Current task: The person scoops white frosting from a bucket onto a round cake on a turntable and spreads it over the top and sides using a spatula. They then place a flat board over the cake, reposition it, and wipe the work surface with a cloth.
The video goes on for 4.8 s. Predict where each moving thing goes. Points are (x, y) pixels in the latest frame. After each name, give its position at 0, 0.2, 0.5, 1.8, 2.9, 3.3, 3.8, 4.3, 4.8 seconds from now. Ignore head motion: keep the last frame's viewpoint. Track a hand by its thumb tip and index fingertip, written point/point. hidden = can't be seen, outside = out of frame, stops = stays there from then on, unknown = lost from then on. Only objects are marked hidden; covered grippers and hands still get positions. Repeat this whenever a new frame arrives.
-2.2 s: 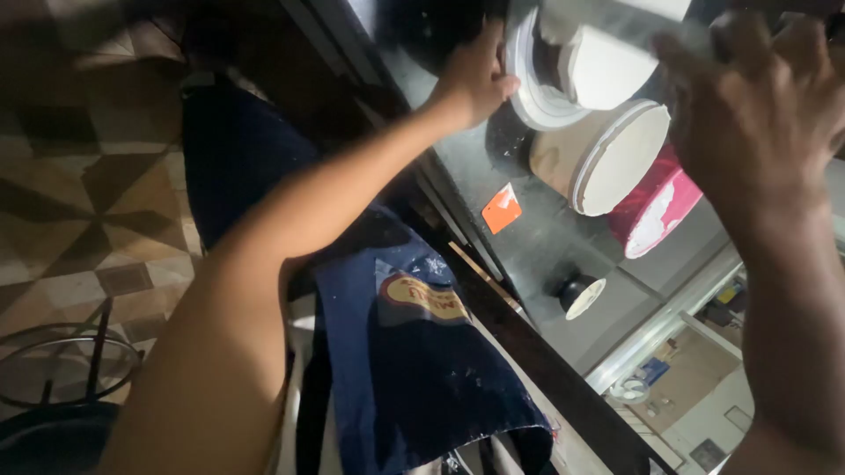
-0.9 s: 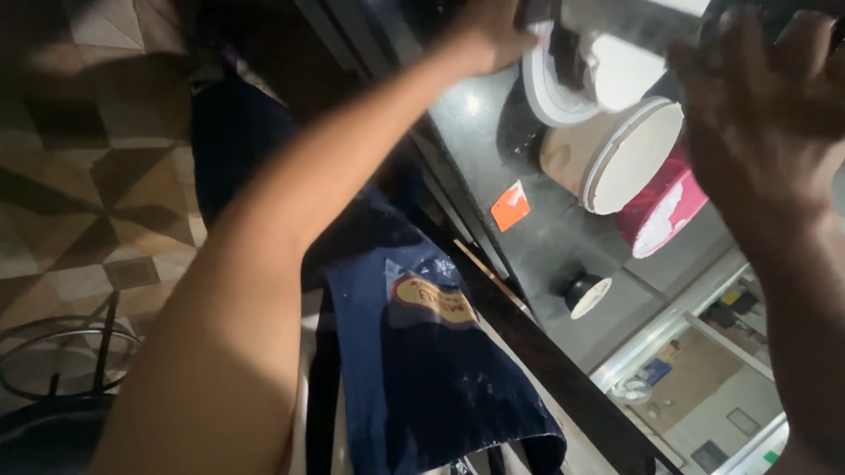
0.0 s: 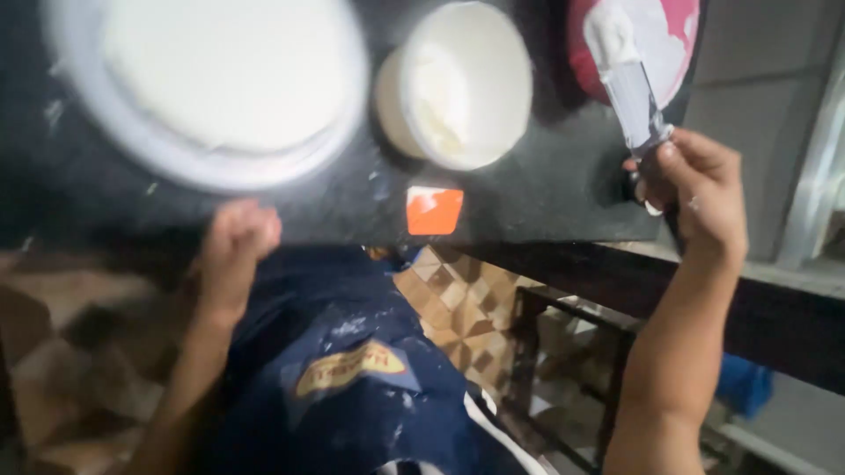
metal icing spatula with black handle: (640, 119) (726, 128) (723, 135) (531, 187) (550, 196) (498, 188) (535, 238) (505, 221) (494, 229)
white frosting bucket: (456, 87) (456, 87) (456, 87) (511, 139) (503, 151) (501, 140) (500, 148) (495, 154) (488, 155)
left hand: (265, 227)/(255, 207) (358, 257)/(351, 235) (427, 194)/(409, 166) (512, 172)/(517, 144) (501, 185)/(504, 161) (513, 171)/(511, 144) (509, 177)/(512, 150) (502, 184)/(504, 156) (505, 183)/(501, 156)
right hand: (664, 146)/(649, 132) (741, 159)/(739, 138) (736, 143)/(731, 132) (565, 219)/(558, 187) (550, 237)/(554, 208) (502, 228)/(497, 199) (544, 292)/(550, 247) (515, 256)/(510, 223) (505, 260)/(489, 231)

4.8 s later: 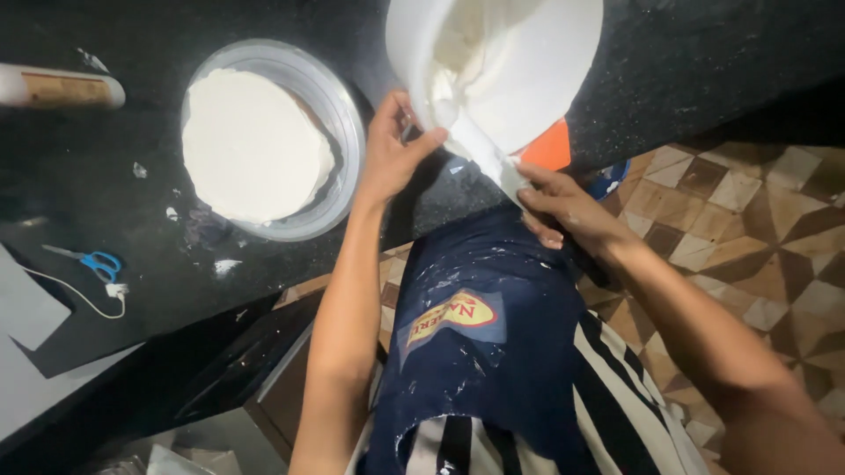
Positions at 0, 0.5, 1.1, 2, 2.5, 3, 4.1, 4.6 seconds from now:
metal icing spatula with black handle: (495, 165) (558, 155) (499, 169) (449, 21) hidden hidden (180, 296) (193, 279)
white frosting bucket: (492, 63) (497, 64) (497, 52) (458, 16) stops
round frosted cake on a turntable: (261, 144) (261, 144) (261, 144) (261, 144) (265, 146) (236, 149) (240, 158) (269, 142)
left hand: (444, 134)/(424, 113) (447, 141)/(432, 118) (450, 150)/(432, 129) (338, 198)/(338, 175) (294, 236)/(300, 223) (246, 229)/(240, 224) (249, 210)/(254, 209) (278, 189)/(284, 187)
right hand: (519, 193)/(501, 166) (635, 228)/(617, 178) (514, 189)/(500, 162) (515, 70)/(502, 56) unknown

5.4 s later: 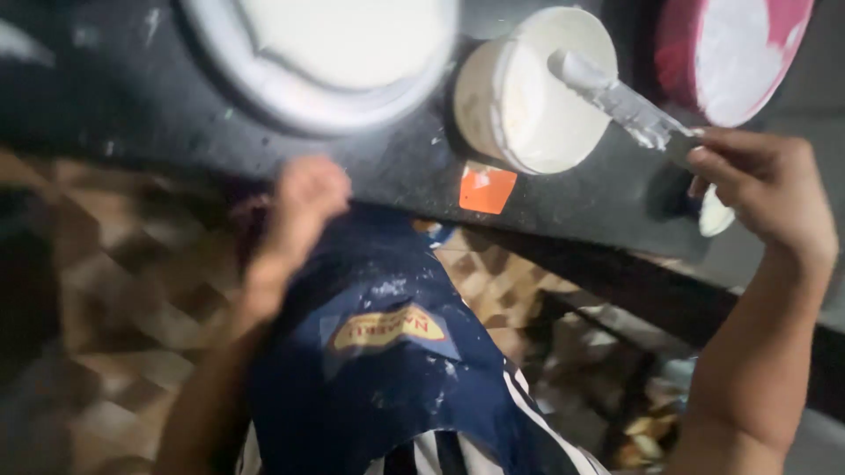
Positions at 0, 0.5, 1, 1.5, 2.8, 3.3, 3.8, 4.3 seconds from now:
metal icing spatula with black handle: (636, 116) (621, 110) hidden hidden (577, 175) (739, 90) (591, 78) (444, 67)
white frosting bucket: (536, 92) (501, 127) (481, 150) (462, 156) (493, 120) (618, 109) stops
round frosted cake on a turntable: (337, 33) (337, 33) (337, 33) (337, 33) (337, 33) (476, 58) (474, 81) (446, 81)
left hand: (341, 190)/(337, 167) (512, 138)/(500, 109) (531, 163)/(536, 123) (533, 170)/(544, 133) (529, 135)/(517, 99) (432, 144)/(436, 133) (433, 110)/(423, 100) (426, 117)/(418, 107)
right hand: (690, 158)/(690, 138) (662, 146)/(648, 125) (633, 168)/(628, 146) (600, 201)/(600, 179) (582, 208)/(578, 184) (773, 137)/(780, 113) (621, 16)/(577, 14) (530, 72)/(521, 62)

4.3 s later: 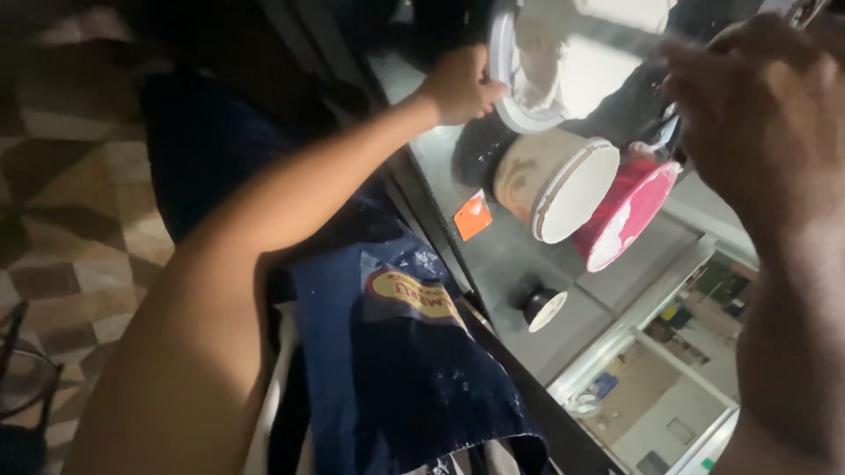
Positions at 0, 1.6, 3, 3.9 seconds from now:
metal icing spatula with black handle: (621, 37) hidden (571, 229) hidden
white frosting bucket: (557, 185) (557, 185) (442, 153) (431, 148)
round frosted cake on a turntable: (581, 55) (566, 76) (670, 92) (670, 92)
left hand: (505, 81)/(497, 69) (472, 31)/(478, 32) (552, 202)/(574, 175) (546, 212)/(569, 189)

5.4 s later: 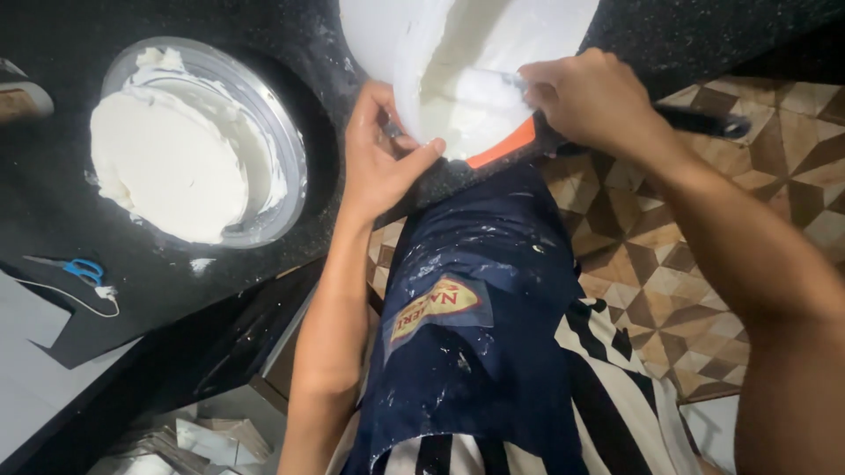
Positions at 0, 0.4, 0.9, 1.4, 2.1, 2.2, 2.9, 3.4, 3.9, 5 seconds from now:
metal icing spatula with black handle: (508, 87) (485, 87) (518, 81) (636, 37) (506, 153) (512, 136) (578, 120) (552, 165) (481, 133) (173, 262)
white frosting bucket: (462, 63) (483, 42) (507, 9) (504, 40) (522, 28) (525, 21) (502, 11) outside outside outside
round frosted cake on a turntable: (182, 156) (182, 156) (182, 156) (182, 156) (182, 156) (182, 156) (182, 156) (182, 156) (182, 156) (205, 180)
left hand: (440, 139)/(410, 111) (446, 124)/(412, 92) (455, 106)/(427, 68) (469, 103)/(441, 67) (475, 128)/(450, 96) (472, 121)/(447, 90) (450, 109)/(422, 80) (447, 115)/(420, 87) (396, 95)/(389, 70) (266, 197)/(261, 192)
right hand: (533, 89)/(525, 76) (502, 103)/(492, 118) (554, 156)/(549, 119) (671, 79)/(625, 25) (510, 168)/(497, 133) (511, 158)/(502, 123) (629, 197)/(624, 152) (576, 198)/(566, 159) (522, 193)/(501, 160) (129, 268)/(150, 268)

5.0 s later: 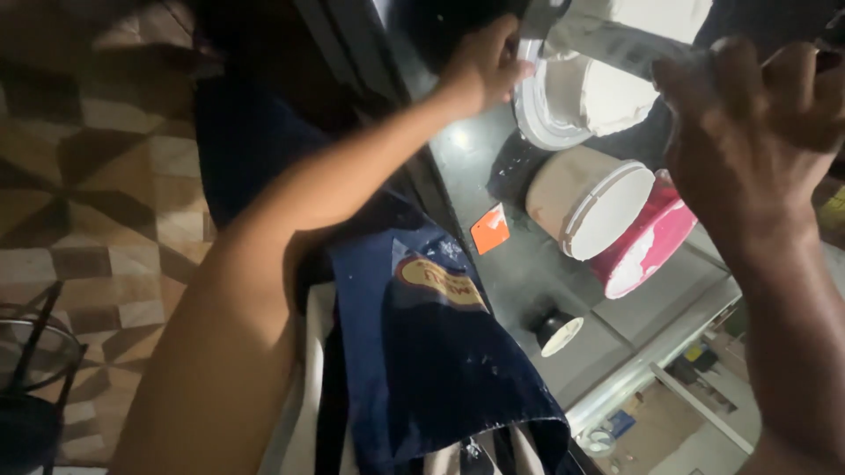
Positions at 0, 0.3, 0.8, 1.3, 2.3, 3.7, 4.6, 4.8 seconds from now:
metal icing spatula with black handle: (634, 50) (613, 71) hidden hidden (616, 111) (564, 280) hidden hidden
round frosted cake on a turntable: (614, 66) (602, 79) (608, 92) (601, 102) (597, 100) (546, 76) (535, 111) (535, 111)
left hand: (532, 73)/(523, 51) (524, 91)/(517, 85) (533, 118)/(516, 111) (532, 100)/(520, 69) (528, 119)/(523, 117) (444, 11)/outside (555, 209)/(594, 190) (547, 210)/(587, 189)
right hand: (715, 99)/(686, 89) (706, 115)/(681, 95) (734, 112)/(702, 92) (728, 104)/(692, 86) (663, 176)/(661, 139) (529, 307)/(548, 301) (605, 222)/(619, 194) (599, 225)/(613, 199)

